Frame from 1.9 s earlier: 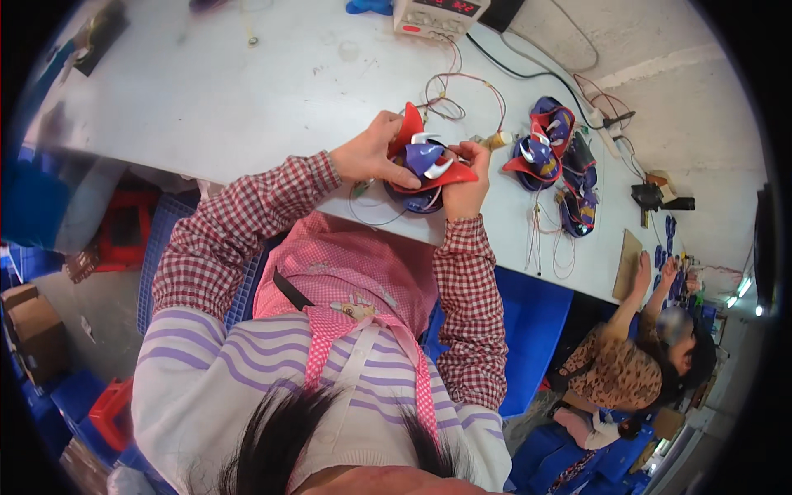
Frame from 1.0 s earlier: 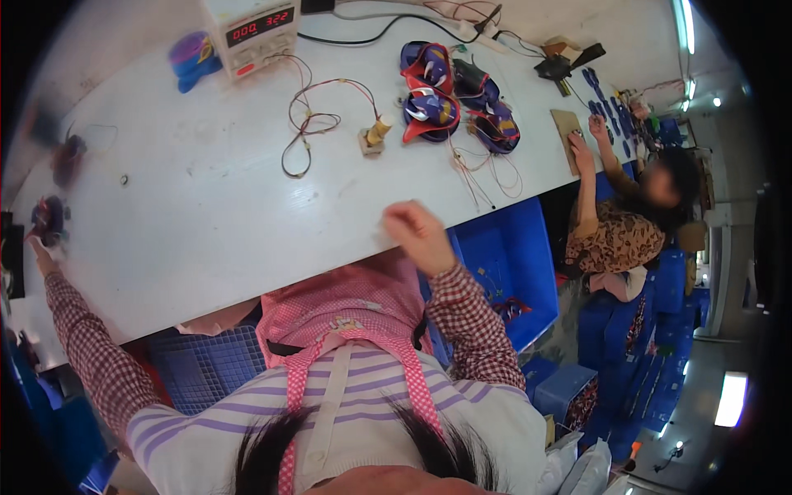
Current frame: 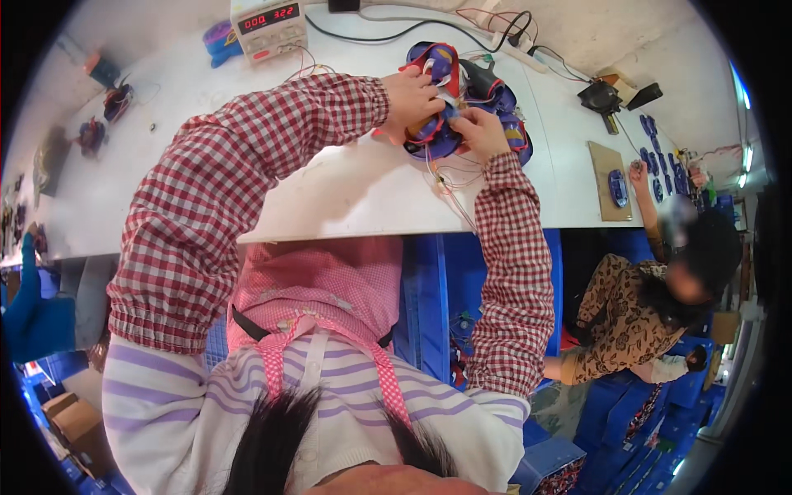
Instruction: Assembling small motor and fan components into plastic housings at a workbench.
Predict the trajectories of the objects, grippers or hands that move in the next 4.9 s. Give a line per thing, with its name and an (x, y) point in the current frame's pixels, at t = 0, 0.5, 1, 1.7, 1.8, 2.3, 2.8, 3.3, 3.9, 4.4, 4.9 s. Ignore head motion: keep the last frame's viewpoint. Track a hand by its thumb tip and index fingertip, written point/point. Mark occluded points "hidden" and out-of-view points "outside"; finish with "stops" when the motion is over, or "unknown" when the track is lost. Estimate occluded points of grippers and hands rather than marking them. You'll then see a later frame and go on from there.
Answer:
purple toy head with red collar: (424, 124) (317, 247) (176, 181) (165, 154) stops
round purple plastic base: (443, 139) (448, 198) (288, 203) (257, 188) (266, 190) (273, 187) (273, 187) (286, 179) stops
small circuit boards with wires: (441, 183) (370, 269) (178, 229) (168, 205) (168, 205) (168, 205) (168, 205) (168, 205) (164, 205) (170, 201) (169, 198)
wired test probe with yellowish handle: (325, 124) (325, 124) (325, 124) (326, 125) (327, 121) (289, 171) (283, 173) stops
left hand: (392, 138)/(428, 107) (283, 287)/(327, 234) (144, 207)/(155, 178) (227, 185)/(222, 168) (240, 183)/(235, 171) (240, 190)/(241, 174) (231, 188)/(229, 171) (172, 297)/(177, 289) (141, 217)/(137, 205) (156, 204)/(156, 202) (156, 206)/(158, 201)
right hand: (451, 126)/(449, 125) (480, 203)/(473, 191) (319, 207)/(319, 201) (288, 129)/(307, 116) (279, 135)/(294, 126) (251, 188)/(255, 175) (250, 193)/(256, 180) (191, 305)/(180, 282) (183, 278)/(171, 266) (172, 263)/(173, 258) (173, 252)/(175, 247)

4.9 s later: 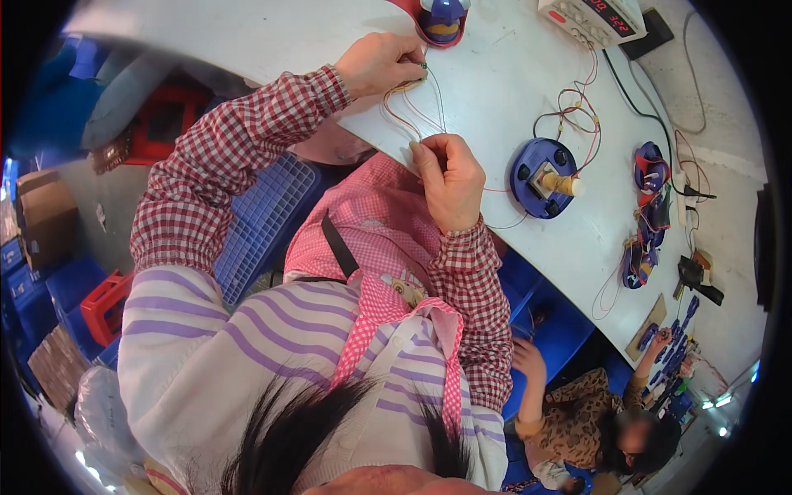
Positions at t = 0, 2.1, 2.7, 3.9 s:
small circuit boards with wires: (418, 71) (400, 63) (399, 58) (411, 71)
left hand: (418, 71)/(419, 65) (384, 143)/(382, 147) (376, 140)/(376, 142) (391, 143)/(389, 147)
right hand: (419, 151)/(426, 148) (396, 160)/(396, 145) (392, 149)/(393, 135) (407, 59)/(414, 64)

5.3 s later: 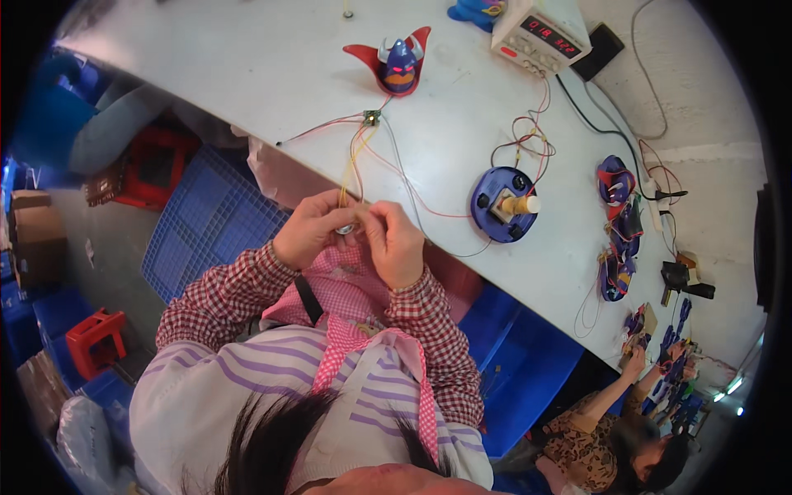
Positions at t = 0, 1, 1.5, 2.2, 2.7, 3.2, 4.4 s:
left hand: (355, 210)/(357, 214) (346, 225)/(350, 200) (366, 198)/(378, 171) (388, 175)/(395, 170) (396, 167)/(404, 162) (396, 198)/(417, 168) (360, 123)/(347, 85)
right hand: (367, 221)/(371, 210) (386, 229)/(389, 217) (400, 208)/(403, 198) (398, 195)/(401, 187) (403, 191)/(408, 181) (516, 238)/(535, 227) (578, 216)/(599, 215)

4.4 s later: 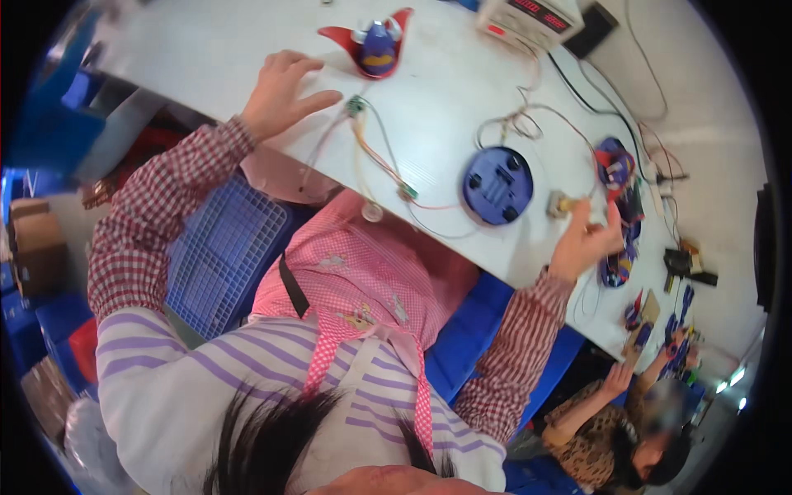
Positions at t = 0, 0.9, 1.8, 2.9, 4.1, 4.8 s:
purple toy head with red collar: (376, 48) (474, 108) outside outside stops
small circuit boards with wires: (355, 106) (529, 161) hidden hidden hidden hidden
purple toy head with red collar: (616, 266) (616, 266) (616, 266) (606, 271) (564, 217) (382, 16)
round purple plastic base: (614, 278) (614, 278) (614, 278) (595, 289) (572, 334) (509, 194)
small circuit boards with wires: hidden hidden hidden hidden (513, 323) (341, 78)
left hand: (339, 102)/(325, 65) (479, 120)/(476, 107) (288, 1)/outside (613, 293)/(615, 253) (558, 313)/(615, 214) (394, 36)/(372, 12)
right hand: (578, 197)/(600, 196) (518, 165)/(531, 157) (450, 162)/(473, 142) (606, 296)/(601, 294) (589, 341)/(587, 330) (537, 224)/(548, 215)

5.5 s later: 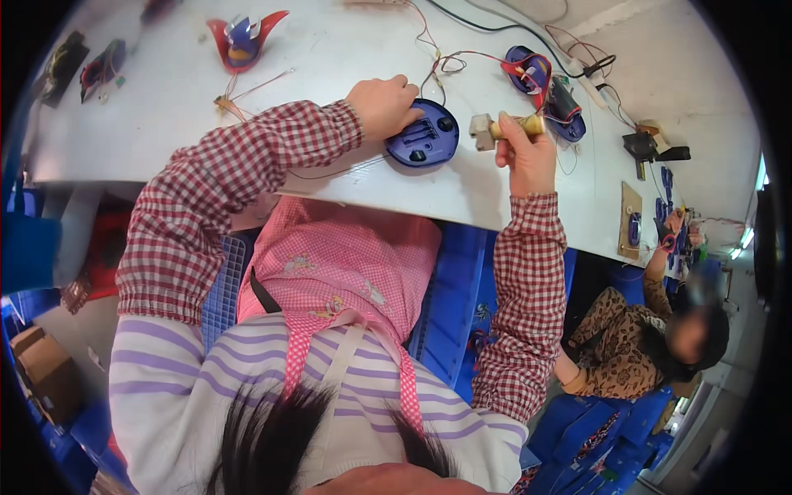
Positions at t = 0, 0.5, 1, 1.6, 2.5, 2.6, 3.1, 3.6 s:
wired test probe with yellowish handle: (505, 129) (424, 143) (427, 146) (437, 136) (413, 139) stops
round purple plastic base: (422, 134) (394, 155) (409, 147) (413, 147) (406, 145) stops
small circuit boards with wires: (224, 101) (224, 101) (224, 101) (224, 101) (222, 106) (222, 106) (250, 102) (255, 103)
left hand: (414, 108)/(403, 94) (368, 145)/(367, 134) (381, 141)/(379, 128) (371, 141)/(376, 122) (224, 104)/(230, 93) (225, 103)/(231, 93) (251, 101)/(258, 91) (254, 98)/(262, 88)
right hand: (510, 115)/(506, 116) (408, 144)/(416, 136) (410, 146)/(422, 136) (411, 143)/(422, 133) (293, 149)/(289, 134) (292, 152)/(290, 138) (300, 161)/(308, 160) (304, 157)/(314, 158)

